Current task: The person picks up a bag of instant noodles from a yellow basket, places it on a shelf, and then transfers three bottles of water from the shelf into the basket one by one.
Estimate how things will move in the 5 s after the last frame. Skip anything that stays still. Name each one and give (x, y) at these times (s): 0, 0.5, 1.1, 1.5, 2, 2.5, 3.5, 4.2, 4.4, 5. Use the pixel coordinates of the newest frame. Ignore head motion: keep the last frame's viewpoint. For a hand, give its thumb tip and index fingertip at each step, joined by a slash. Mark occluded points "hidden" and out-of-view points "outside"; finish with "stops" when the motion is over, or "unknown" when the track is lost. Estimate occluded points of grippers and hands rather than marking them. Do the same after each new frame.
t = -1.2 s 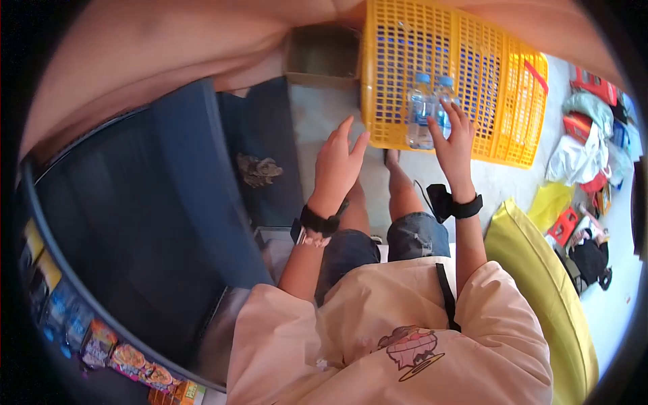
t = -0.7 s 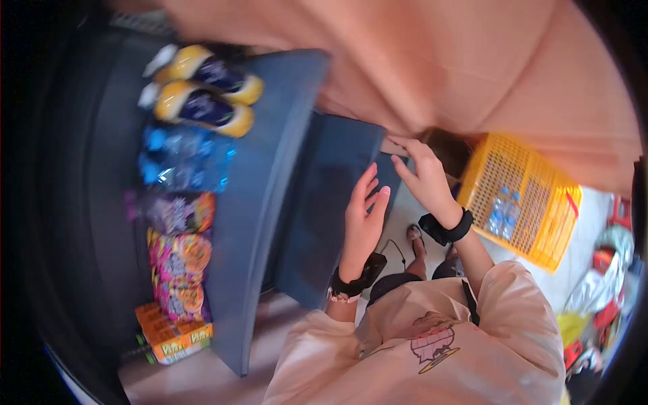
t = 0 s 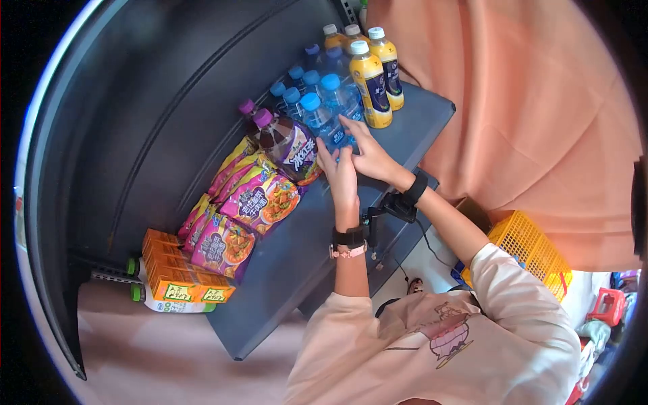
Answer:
clear water bottle with blue cap: (325, 123) (352, 147) (365, 149) (433, 160) (540, 248) (534, 290) (520, 287) stops
left hand: (344, 144)/(319, 137) (366, 176)/(343, 158) (399, 179)/(358, 158) (456, 195)/(423, 166) (539, 270)/(538, 242) (535, 300)/(533, 283) (513, 263)/(512, 263) (495, 250)/(487, 251) stops
right hand: (345, 152)/(339, 116) (382, 170)/(369, 134) (391, 184)/(393, 144) (449, 196)/(465, 162) (532, 270)/(548, 260) (529, 304)/(536, 298) (525, 301)/(529, 294) (533, 298)/(542, 299) stops

